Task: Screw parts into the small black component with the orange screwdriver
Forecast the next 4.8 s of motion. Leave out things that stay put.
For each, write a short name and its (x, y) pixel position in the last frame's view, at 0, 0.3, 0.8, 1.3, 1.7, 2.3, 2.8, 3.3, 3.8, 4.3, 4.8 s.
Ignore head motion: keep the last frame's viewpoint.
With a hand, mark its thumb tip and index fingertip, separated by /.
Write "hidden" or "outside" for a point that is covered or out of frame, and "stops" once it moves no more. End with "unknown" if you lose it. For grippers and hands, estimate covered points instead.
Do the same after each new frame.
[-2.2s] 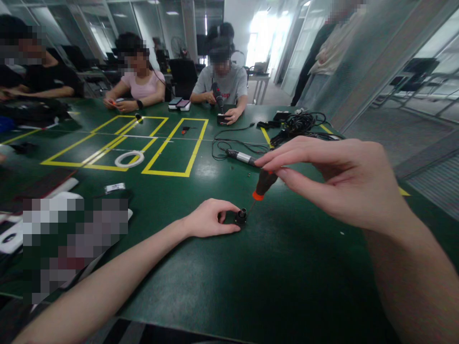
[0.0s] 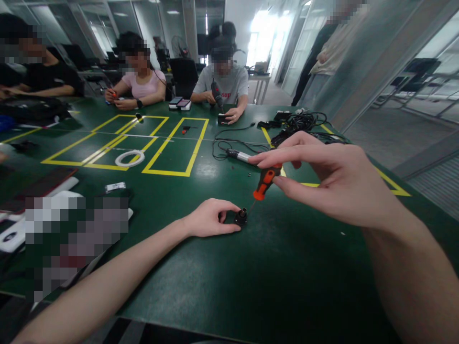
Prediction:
right hand: (242, 184)/(225, 174) (244, 185)/(224, 177) (243, 181)/(231, 181) (239, 189)/(230, 182) (241, 187)/(230, 183) (245, 177)/(225, 174) (249, 172)/(231, 183) (244, 168)/(227, 174) (240, 175)/(233, 188) (237, 183)/(238, 192) (247, 187)/(239, 199)

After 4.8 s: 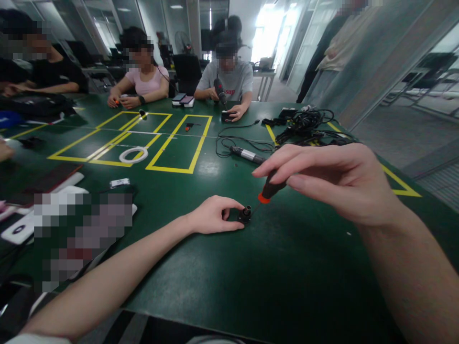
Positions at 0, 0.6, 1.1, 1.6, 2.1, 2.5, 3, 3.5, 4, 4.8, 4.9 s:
orange and black screwdriver: (271, 186) (287, 179) (292, 183) (293, 180) (289, 179) (284, 182) (284, 180) (284, 176) (284, 177) (292, 176) (298, 176)
left hand: (215, 231)/(216, 219) (216, 233)/(221, 213) (217, 232)/(216, 220) (217, 233)/(210, 220) (221, 234)/(206, 220) (221, 232)/(198, 225) (222, 232)/(196, 226) (222, 233)/(209, 218) (223, 231)/(207, 222) stops
right hand: (255, 184)/(246, 196) (265, 163)/(264, 175) (274, 161)/(270, 189) (260, 154)/(269, 193) (246, 155)/(263, 194) (247, 158)/(252, 184) (249, 158)/(254, 181) (252, 150)/(259, 174) (255, 158)/(255, 173) (251, 154)/(268, 188) (261, 153)/(267, 188)

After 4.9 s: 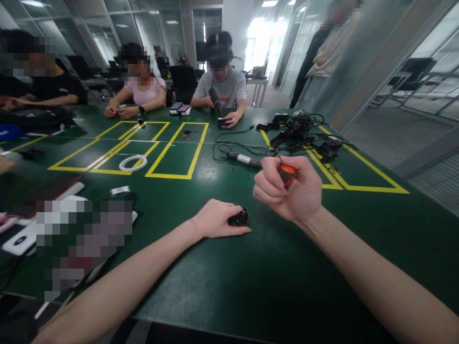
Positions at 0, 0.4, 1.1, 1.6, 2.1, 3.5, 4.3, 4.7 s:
orange and black screwdriver: (283, 178) (281, 180) (280, 178) (279, 178) (268, 183) (279, 182) (276, 184) (271, 180)
right hand: (249, 159)/(257, 190) (238, 163)/(253, 194) (239, 160)/(253, 191) (247, 160)/(252, 190) (236, 165)/(235, 189) (244, 154)/(244, 183) (238, 156)/(242, 187) (240, 156)/(239, 173)

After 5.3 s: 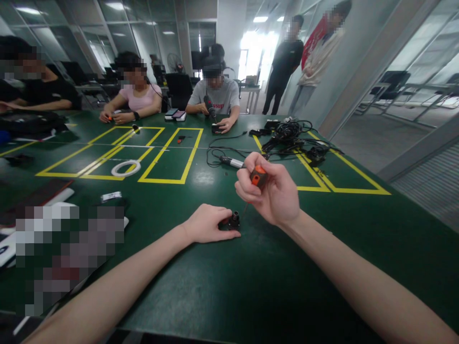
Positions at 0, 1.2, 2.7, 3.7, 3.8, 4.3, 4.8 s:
orange and black screwdriver: (257, 179) (260, 180) (255, 188) (259, 182) (260, 183) (262, 181) (257, 181)
right hand: (227, 163)/(226, 177) (235, 167)/(231, 181) (223, 170)/(224, 185) (223, 162)/(232, 195) (231, 163)/(231, 191) (226, 163)/(236, 192) (228, 165)/(231, 189)

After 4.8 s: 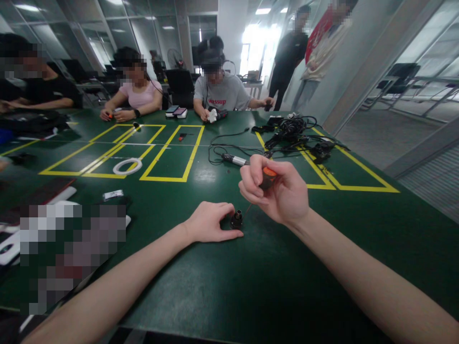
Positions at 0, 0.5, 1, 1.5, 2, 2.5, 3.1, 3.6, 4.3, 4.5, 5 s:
left hand: (213, 239)/(201, 225) (208, 236)/(206, 220) (210, 236)/(209, 222) (208, 231)/(208, 220) (206, 230)/(211, 220) (208, 238)/(212, 223) stops
right hand: (233, 161)/(236, 187) (241, 159)/(237, 183) (234, 160)/(235, 180) (242, 157)/(239, 193) (231, 161)/(232, 191) (236, 161)/(231, 184) (242, 162)/(236, 185) (231, 159)/(240, 190) (241, 164)/(243, 188) (240, 163)/(243, 194) (244, 170)/(238, 184)

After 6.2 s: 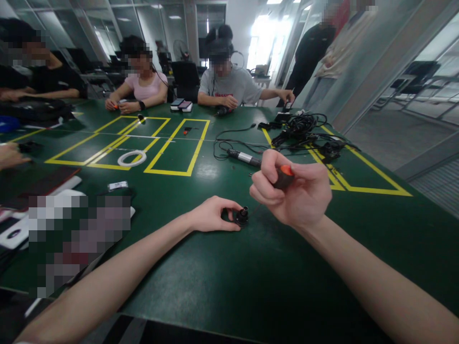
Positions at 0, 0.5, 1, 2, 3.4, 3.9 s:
orange and black screwdriver: (281, 179) (282, 181) (279, 178) (274, 174) (273, 180) (272, 179)
right hand: (263, 162)/(255, 185) (260, 152)/(249, 179) (259, 150)/(249, 184) (247, 152)/(246, 175) (250, 153)/(243, 176) (244, 155)/(240, 179)

